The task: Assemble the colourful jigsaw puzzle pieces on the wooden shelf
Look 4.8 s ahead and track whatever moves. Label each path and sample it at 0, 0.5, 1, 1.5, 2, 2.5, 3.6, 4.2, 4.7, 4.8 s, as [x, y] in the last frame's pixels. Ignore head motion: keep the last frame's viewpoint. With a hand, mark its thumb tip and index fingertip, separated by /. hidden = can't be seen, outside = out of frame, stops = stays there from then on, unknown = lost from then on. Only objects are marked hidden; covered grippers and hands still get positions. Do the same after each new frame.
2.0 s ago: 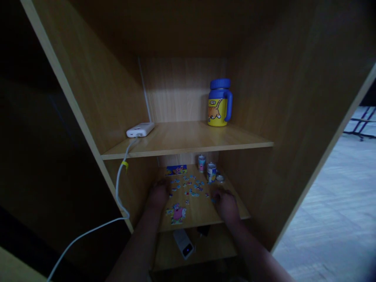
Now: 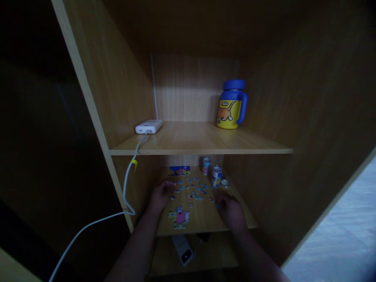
small colourful jigsaw piece: [175, 184] [173, 181] [172, 197] [173, 214] [173, 215] [174, 214] [175, 217] [175, 217] [174, 213] [173, 213]
left hand: [174, 185]/[174, 187] [175, 185]/[172, 181] [172, 198]/[172, 197] [174, 217]/[174, 217] [176, 217]/[175, 220] [172, 217]/[174, 215] [175, 219]/[177, 220] [175, 219]/[177, 220] [172, 216]/[174, 213] [171, 215]/[173, 212]

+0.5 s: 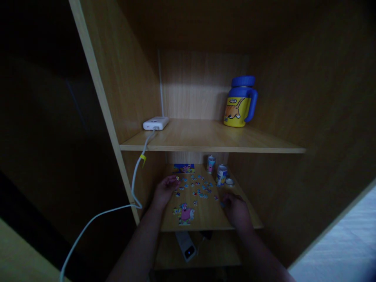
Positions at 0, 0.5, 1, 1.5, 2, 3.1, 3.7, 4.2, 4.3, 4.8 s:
small colourful jigsaw piece: [177, 179] [177, 194] [178, 211] stops
left hand: [180, 183]/[176, 179] [177, 195]/[176, 195] [179, 214]/[179, 214] [181, 214]/[179, 217] [177, 214]/[179, 212] [179, 216]/[181, 217] [180, 216]/[182, 216] [177, 213]/[179, 210] [175, 212]/[178, 209] [176, 214]/[181, 215]

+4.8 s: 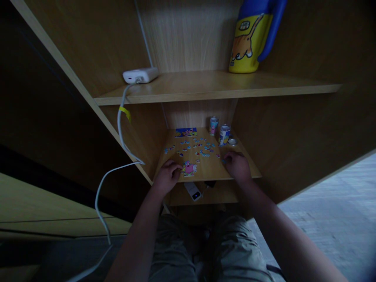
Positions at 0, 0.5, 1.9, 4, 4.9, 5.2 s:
left hand: [178, 169]/[183, 170] [183, 170]/[183, 170] [181, 171]/[183, 171] [183, 169]/[183, 169] [190, 169]/[188, 165] [193, 171]/[191, 167]

